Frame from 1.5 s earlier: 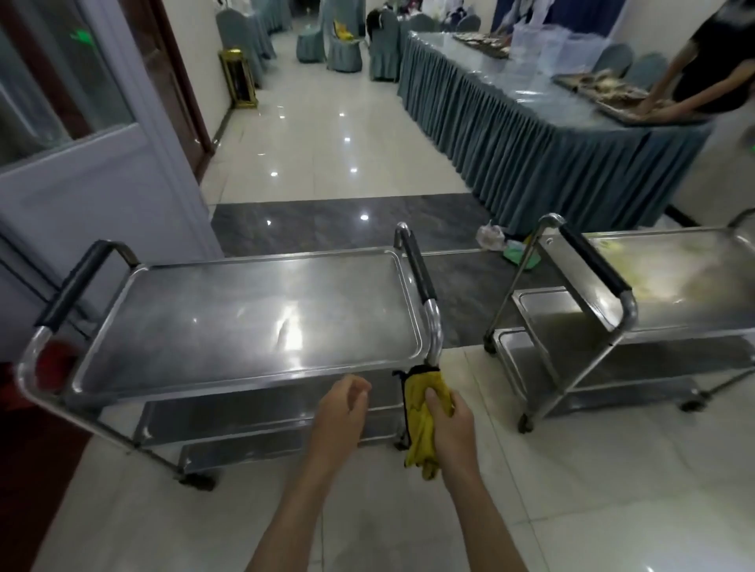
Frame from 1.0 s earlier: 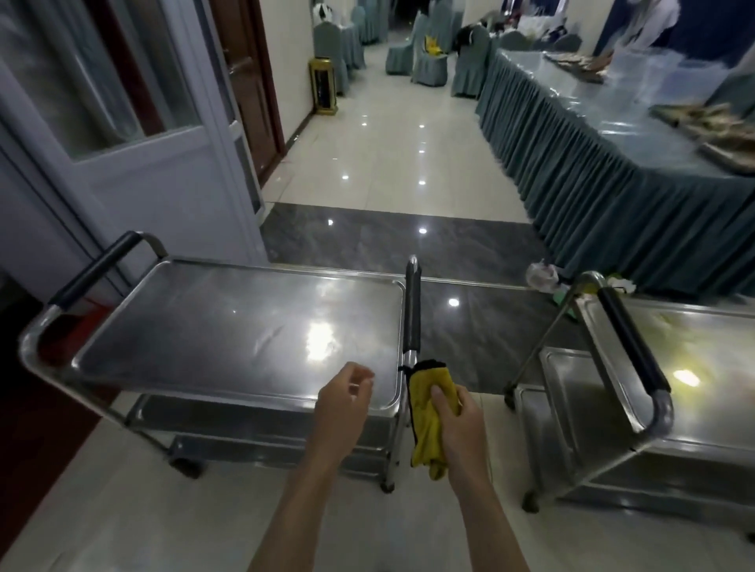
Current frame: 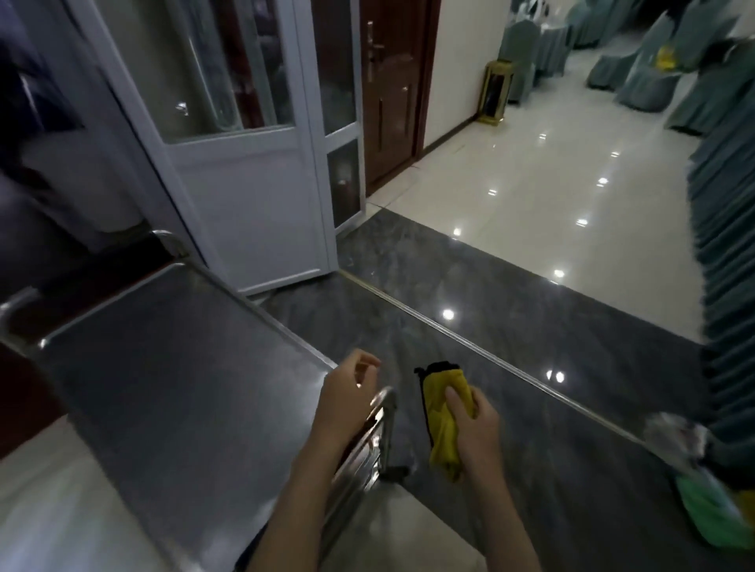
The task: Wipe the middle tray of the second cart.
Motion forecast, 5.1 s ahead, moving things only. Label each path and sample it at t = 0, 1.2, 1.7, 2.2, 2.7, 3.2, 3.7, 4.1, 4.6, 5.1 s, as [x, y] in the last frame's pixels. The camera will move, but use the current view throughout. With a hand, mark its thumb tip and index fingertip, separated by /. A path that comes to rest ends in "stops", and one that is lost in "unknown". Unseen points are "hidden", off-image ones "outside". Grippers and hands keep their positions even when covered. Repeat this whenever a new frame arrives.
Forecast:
yellow cloth with black trim: [444, 418] [411, 207] [328, 207] [262, 208] [249, 222] [234, 309] [236, 325] [214, 335] [192, 345] [229, 359]
left hand: [372, 370]/[382, 368] [369, 210]/[373, 206] [295, 222]/[296, 217] [254, 235]/[254, 228] [269, 238]/[270, 239] [276, 324]/[273, 328] [273, 338]/[266, 347] [287, 345]/[274, 354] [280, 346]/[266, 352] [279, 348]/[266, 353]
right hand: [446, 393]/[445, 396] [402, 197]/[403, 199] [316, 200]/[316, 203] [247, 204]/[246, 208] [240, 222]/[240, 226] [236, 306]/[231, 312] [236, 323]/[234, 324] [219, 335]/[210, 335] [195, 342]/[184, 344] [230, 355]/[225, 360]

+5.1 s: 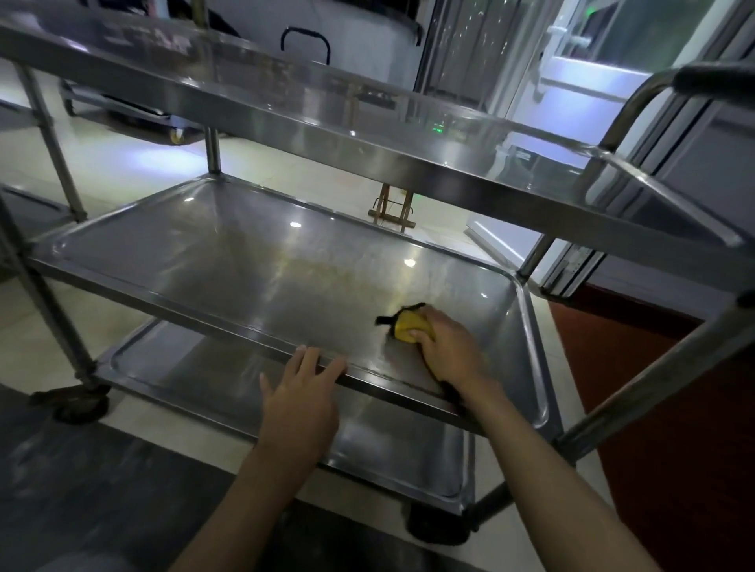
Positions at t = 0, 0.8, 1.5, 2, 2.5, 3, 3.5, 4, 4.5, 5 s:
yellow cloth with black trim: [412, 327] [338, 318] [478, 298] [310, 319] [440, 280] [240, 292] [391, 275] [203, 236] [247, 253] [217, 216]
left hand: [327, 396]/[346, 357] [319, 394]/[347, 353] [323, 390]/[352, 359] [237, 298]/[251, 295] [220, 320]/[238, 315] [205, 321]/[226, 321] [160, 316]/[183, 305] [141, 285]/[159, 298] [93, 249]/[107, 252] [82, 279]/[107, 266]
right hand: [415, 334]/[415, 320] [335, 327]/[334, 300] [480, 298]/[482, 300] [310, 331]/[306, 303] [436, 275]/[445, 276] [236, 305]/[231, 279] [386, 274]/[396, 267] [198, 242]/[208, 222] [240, 255]/[247, 237] [208, 213]/[222, 211]

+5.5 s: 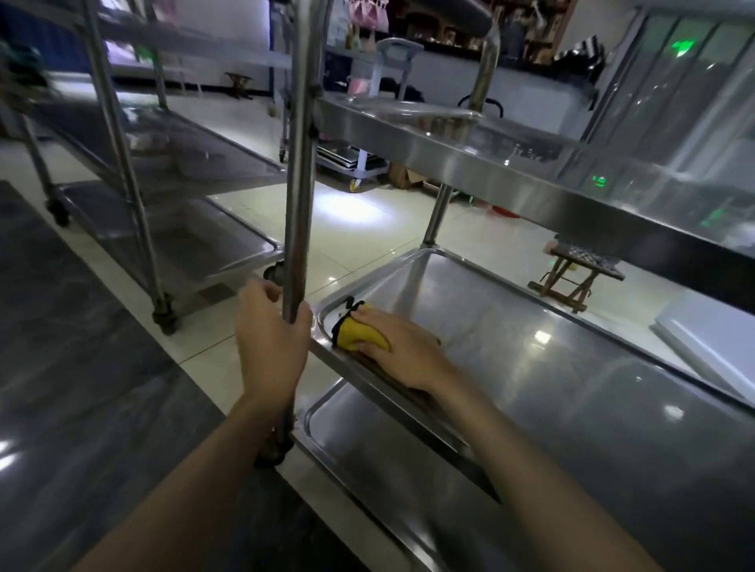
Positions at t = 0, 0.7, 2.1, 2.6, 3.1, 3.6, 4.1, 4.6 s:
yellow cloth with black trim: [357, 333] [402, 267] [336, 323] [432, 410] [323, 330] [479, 436] [353, 349] [583, 509]
left hand: [307, 305]/[284, 292] [319, 273]/[307, 267] [321, 273]/[308, 274] [320, 277]/[303, 268] [321, 277]/[306, 270] [323, 278]/[312, 274] [322, 278]/[309, 277] [320, 296]/[299, 266]
right hand: [355, 342]/[353, 310] [392, 260]/[394, 267] [327, 325]/[325, 311] [427, 423]/[429, 380] [312, 342]/[327, 314] [465, 441]/[499, 423] [346, 361]/[373, 344] [573, 511]/[602, 504]

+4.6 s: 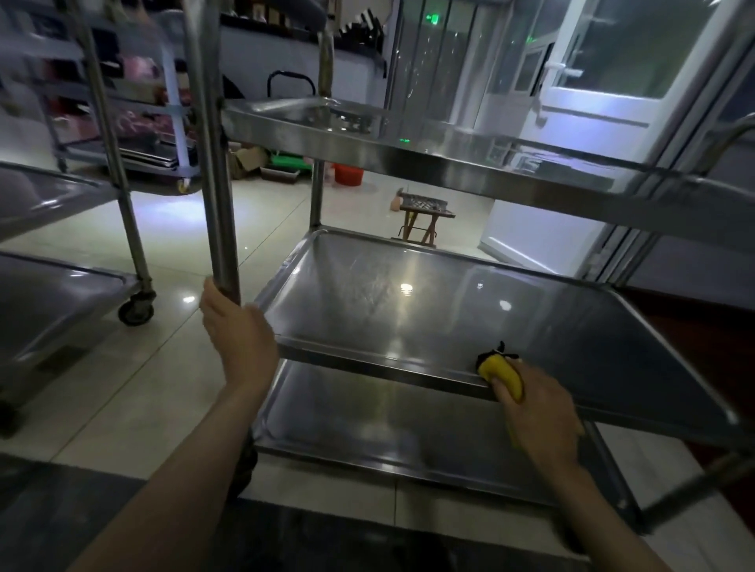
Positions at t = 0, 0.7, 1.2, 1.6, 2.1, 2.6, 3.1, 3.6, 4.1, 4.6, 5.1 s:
yellow cloth with black trim: [500, 373] [549, 384] [532, 380] [642, 403] [618, 396] [674, 379] [514, 329] [616, 309] [473, 274] [503, 296] [518, 283]
left hand: [249, 304]/[214, 283] [390, 385]/[395, 357] [507, 392]/[507, 378] [506, 399]/[503, 374] [495, 404]/[492, 372] [510, 392]/[495, 372] [504, 358]/[501, 362] [455, 319]/[439, 325] [449, 322]/[442, 322] [373, 309]/[367, 308] [341, 297]/[327, 322]
right hand: [496, 376]/[508, 364] [544, 389]/[554, 373] [534, 391]/[542, 375] [638, 410]/[645, 392] [617, 407]/[630, 390] [677, 377]/[679, 381] [520, 331]/[518, 311] [613, 303]/[616, 305] [473, 274]/[467, 274] [502, 296]/[499, 290] [512, 279]/[520, 281]

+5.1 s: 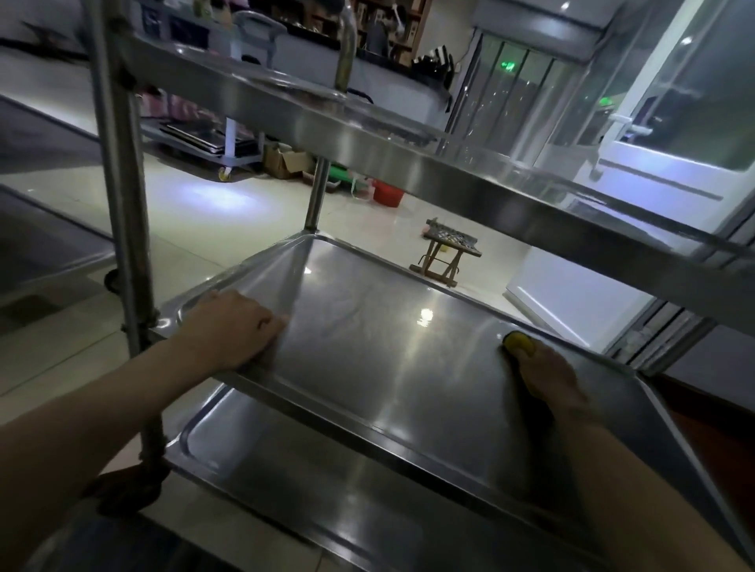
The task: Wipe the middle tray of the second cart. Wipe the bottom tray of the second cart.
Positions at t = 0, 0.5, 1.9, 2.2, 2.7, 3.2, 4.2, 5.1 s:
yellow cloth with black trim: [519, 346] [303, 286] [290, 244] [255, 267] [237, 358] [378, 436] outside outside
left hand: [283, 312]/[262, 338] [274, 316]/[266, 290] [164, 209]/[153, 233] [164, 202]/[156, 231] [180, 324]/[156, 309] [296, 417]/[302, 405] [438, 511]/[454, 518] [360, 537]/[358, 548]
right hand: [511, 339]/[523, 344] [300, 288]/[310, 272] [276, 239]/[284, 246] [246, 268]/[258, 256] [234, 366]/[242, 355] [371, 457]/[384, 422] outside outside

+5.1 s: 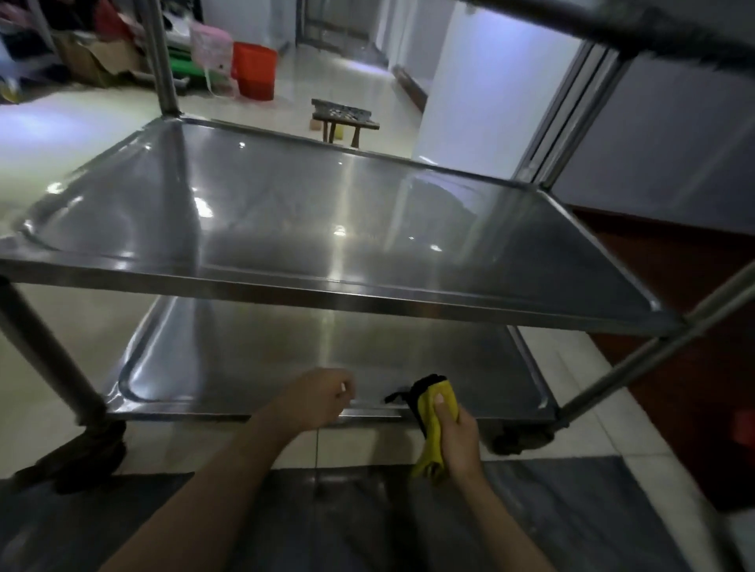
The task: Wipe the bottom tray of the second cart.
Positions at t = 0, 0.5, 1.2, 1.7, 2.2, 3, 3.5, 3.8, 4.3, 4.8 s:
yellow cloth with black trim: [433, 416] [490, 405] [480, 379] [425, 379] [493, 356] [361, 341] [498, 341] [437, 340] [270, 362] [330, 372]
left hand: [348, 390]/[349, 398] [382, 399]/[388, 402] [372, 445]/[379, 431] [388, 411]/[390, 386] [362, 436]/[379, 413] [331, 391]/[337, 386] [368, 388]/[372, 392] [323, 378]/[325, 379] [199, 397]/[210, 389] [205, 367]/[207, 351]
right hand: [435, 393]/[428, 420] [493, 390]/[486, 400] [476, 389]/[490, 374] [427, 388]/[432, 362] [493, 360]/[504, 351] [364, 351]/[368, 325] [497, 344]/[505, 341] [437, 347]/[447, 334] [270, 371]/[276, 345] [329, 381]/[331, 356]

